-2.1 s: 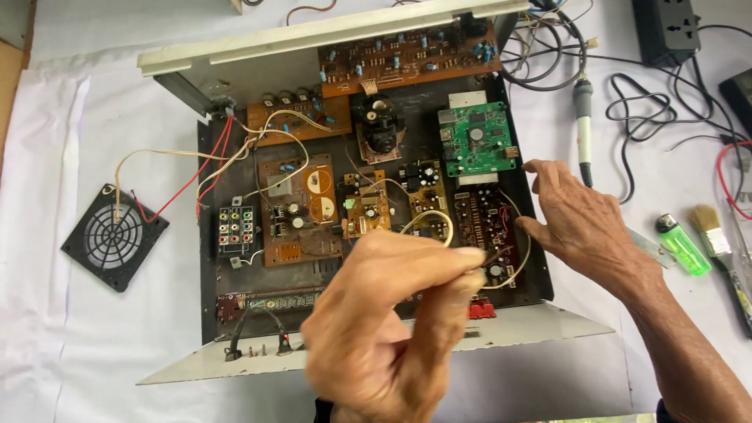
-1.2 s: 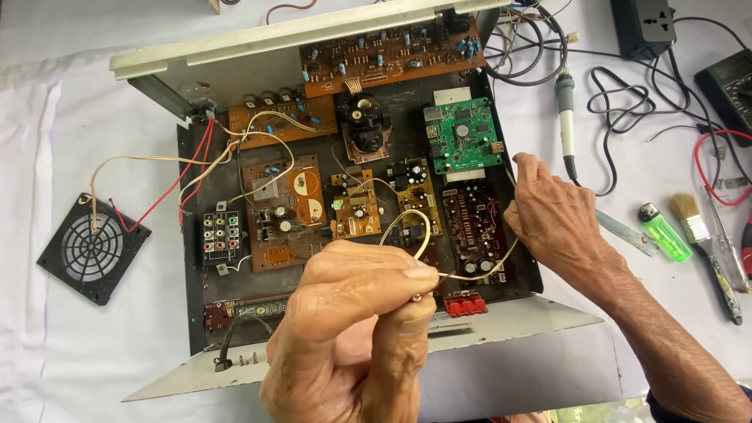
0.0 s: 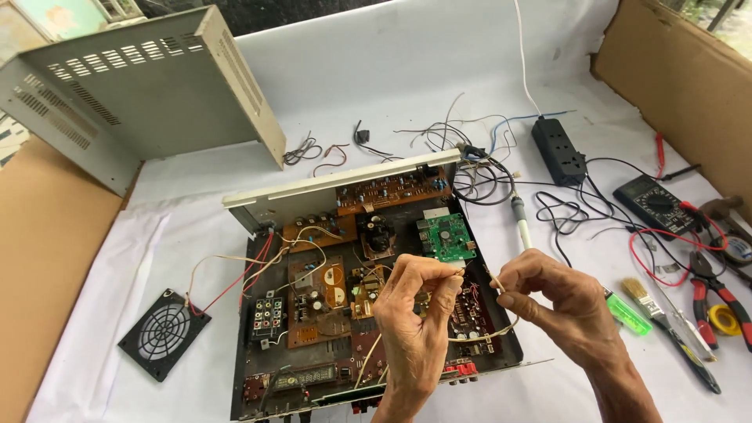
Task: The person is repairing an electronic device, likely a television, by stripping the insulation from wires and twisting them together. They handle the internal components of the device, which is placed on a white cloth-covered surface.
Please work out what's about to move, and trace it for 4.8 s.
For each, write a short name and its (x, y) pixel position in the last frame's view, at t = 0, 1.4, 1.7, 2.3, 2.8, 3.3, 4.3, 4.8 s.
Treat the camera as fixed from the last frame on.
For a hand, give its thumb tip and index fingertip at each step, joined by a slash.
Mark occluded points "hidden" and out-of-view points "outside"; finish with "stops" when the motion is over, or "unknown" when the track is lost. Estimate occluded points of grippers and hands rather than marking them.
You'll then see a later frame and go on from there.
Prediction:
cream insulated wire: (378, 340) (369, 349) (369, 347) (369, 346) (371, 344) (371, 346) (367, 356) (370, 350)
cream insulated wire: hidden hidden (424, 313) (423, 303) (457, 323) (460, 324) (445, 333) (442, 313)
left hand: (457, 275)/(459, 275) (454, 280)/(458, 277) (453, 280)/(456, 278) (455, 279)/(456, 279) (455, 275)/(455, 277) (452, 274)/(452, 279) (475, 308)/(469, 311) (460, 291)/(458, 298)
right hand: (500, 298)/(501, 294) (472, 280)/(470, 280) (471, 281)/(469, 279) (469, 285)/(465, 271) (465, 284)/(462, 268) (461, 285)/(460, 269) (488, 318)/(464, 297) (465, 310)/(468, 303)

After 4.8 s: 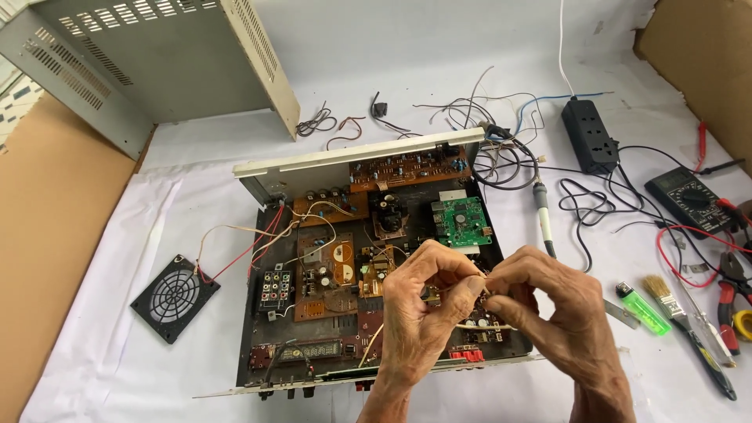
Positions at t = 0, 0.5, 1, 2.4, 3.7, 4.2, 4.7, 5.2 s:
cream insulated wire: (380, 331) (379, 330) (385, 322) (376, 324) (371, 299) (378, 313) (380, 294) (373, 325)
cream insulated wire: (505, 328) (480, 312) (505, 324) (474, 371) (479, 346) (481, 379) (482, 358) (478, 390)
left hand: (479, 277)/(477, 285) (475, 272)/(476, 271) (481, 278)/(482, 279) (483, 286)/(480, 295) (474, 283)/(473, 289) (472, 291)/(475, 295) (482, 278)/(477, 275) (479, 295)/(478, 300)
right hand: (482, 298)/(486, 291) (476, 285)/(479, 291) (504, 280)/(502, 266) (500, 287)/(482, 285) (493, 274)/(495, 276) (497, 286)/(496, 272) (494, 274)/(492, 276) (489, 290)/(491, 285)

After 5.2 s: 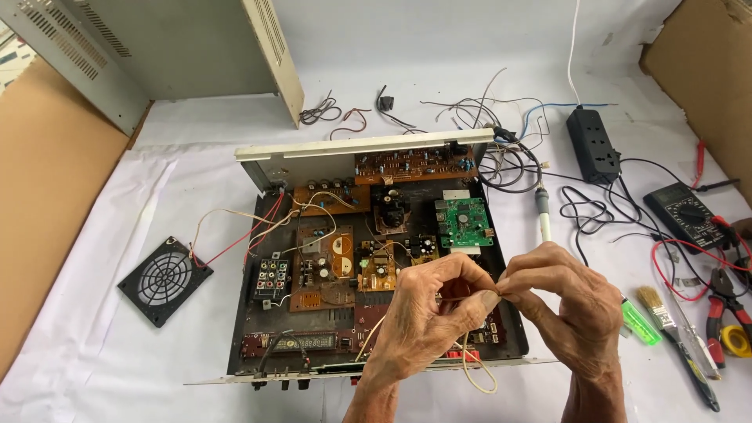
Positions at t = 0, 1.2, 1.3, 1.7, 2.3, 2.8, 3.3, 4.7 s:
cream insulated wire: (383, 318) (386, 308) (386, 306) (387, 301) (386, 314) (387, 307) (391, 311) (392, 304)
cream insulated wire: (489, 390) (501, 366) (496, 358) (490, 354) (486, 381) (489, 370) (481, 405) (488, 380)
left hand: (494, 295)/(492, 299) (492, 281)/(490, 282) (492, 277)/(489, 277) (490, 274)/(489, 273) (489, 287)/(488, 289) (483, 277)/(488, 281) (497, 314)/(502, 314) (491, 286)/(490, 291)
right hand: (505, 290)/(506, 285) (503, 269)/(503, 268) (506, 264)/(505, 266) (508, 270)/(504, 267) (506, 270)/(505, 276) (520, 271)/(518, 262) (517, 315)/(515, 309) (504, 274)/(505, 272)

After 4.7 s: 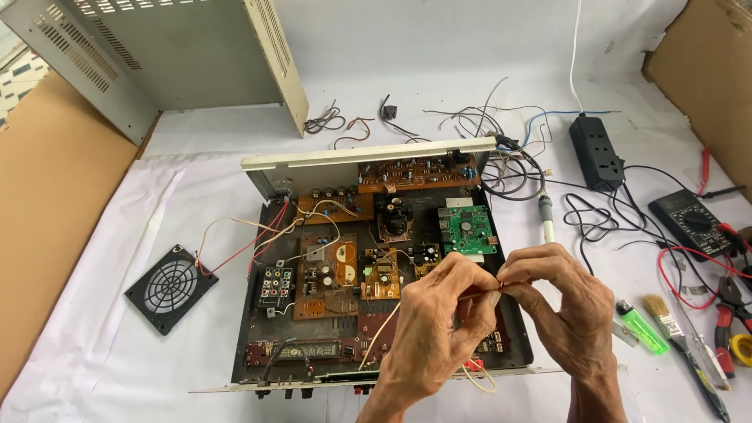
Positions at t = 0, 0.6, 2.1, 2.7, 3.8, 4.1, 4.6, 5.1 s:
cream insulated wire: (394, 311) (390, 319) (391, 296) (394, 304) (391, 316) (389, 321) (390, 332) (386, 338)
cream insulated wire: (490, 389) (486, 399) (488, 386) (487, 392) (488, 408) (484, 398) (479, 410) outside
left hand: (492, 293)/(491, 299) (491, 296)/(491, 302) (484, 290)/(491, 287) (487, 292)/(493, 289) (492, 298)/(493, 301) (487, 294)/(489, 296) (486, 300)/(492, 303) (490, 319)/(496, 321)
right hand: (506, 282)/(507, 280) (515, 290)/(509, 277) (506, 285)/(513, 278) (522, 284)/(521, 277) (505, 286)/(504, 283) (501, 284)/(501, 284) (521, 289)/(512, 281) (512, 316)/(512, 308)

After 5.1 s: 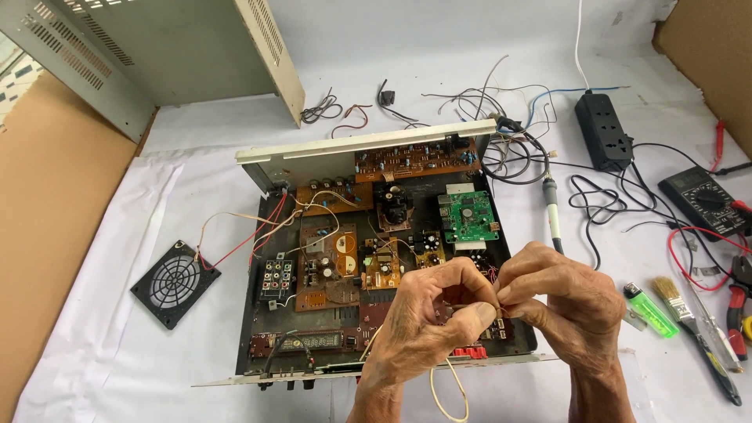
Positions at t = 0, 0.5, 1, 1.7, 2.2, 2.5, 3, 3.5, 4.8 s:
cream insulated wire: (378, 331) (383, 313) (392, 288) (387, 291) (386, 313) (385, 309) (376, 325) (376, 333) (409, 247)
cream insulated wire: (459, 419) (466, 404) (484, 380) (484, 368) (479, 396) (476, 386) (484, 370) (493, 377) (511, 369)
left hand: (484, 311)/(491, 312) (479, 290)/(480, 294) (491, 281)/(492, 282) (489, 272)/(490, 280) (478, 286)/(488, 281) (484, 279)/(488, 275) (479, 270)/(481, 267) (484, 275)/(485, 272) (490, 300)/(489, 293)
right hand: (506, 307)/(507, 299) (498, 288)/(496, 285) (506, 276)/(510, 275) (511, 268)/(505, 265) (501, 269)/(507, 266) (502, 268)/(502, 265) (461, 310)/(478, 263) (477, 287)/(477, 280) (511, 284)/(503, 288)

